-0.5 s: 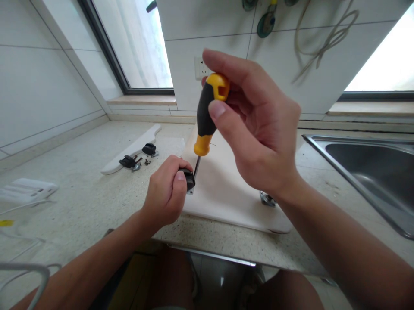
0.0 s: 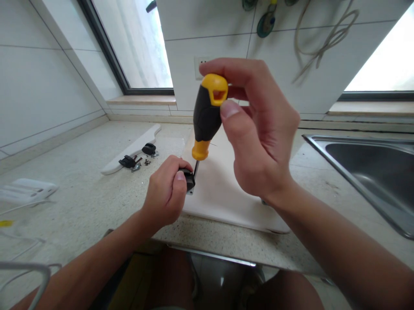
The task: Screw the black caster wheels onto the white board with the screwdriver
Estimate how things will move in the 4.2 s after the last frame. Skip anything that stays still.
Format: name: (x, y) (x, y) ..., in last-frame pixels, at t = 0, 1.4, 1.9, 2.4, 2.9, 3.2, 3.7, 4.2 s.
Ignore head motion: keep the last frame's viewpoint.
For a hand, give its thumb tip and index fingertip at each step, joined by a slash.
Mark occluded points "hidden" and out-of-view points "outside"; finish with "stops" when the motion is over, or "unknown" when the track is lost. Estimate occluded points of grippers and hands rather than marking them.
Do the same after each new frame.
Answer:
yellow and black screwdriver: (204, 127) (210, 127) (211, 126) (214, 128) (213, 127) (214, 128) (212, 128) (211, 125)
left hand: (181, 171)/(192, 175) (181, 171)/(193, 174) (182, 171)/(193, 174) (182, 171)/(193, 175) (182, 171)/(193, 174) (182, 171)/(192, 175) (182, 171)/(193, 174) (198, 179)/(192, 174)
right hand: (230, 108)/(203, 78) (239, 98)/(196, 73) (210, 101)/(198, 46) (233, 108)/(197, 61) (230, 105)/(205, 63) (211, 109)/(184, 54) (168, 121)/(164, 37) (226, 105)/(216, 64)

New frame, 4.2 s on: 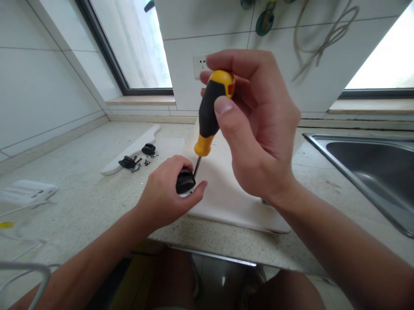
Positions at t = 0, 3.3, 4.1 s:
yellow and black screwdriver: (208, 125) (292, 63) (176, 117)
left hand: (197, 179)/(191, 174) (212, 195)/(219, 189) (215, 206)/(217, 190)

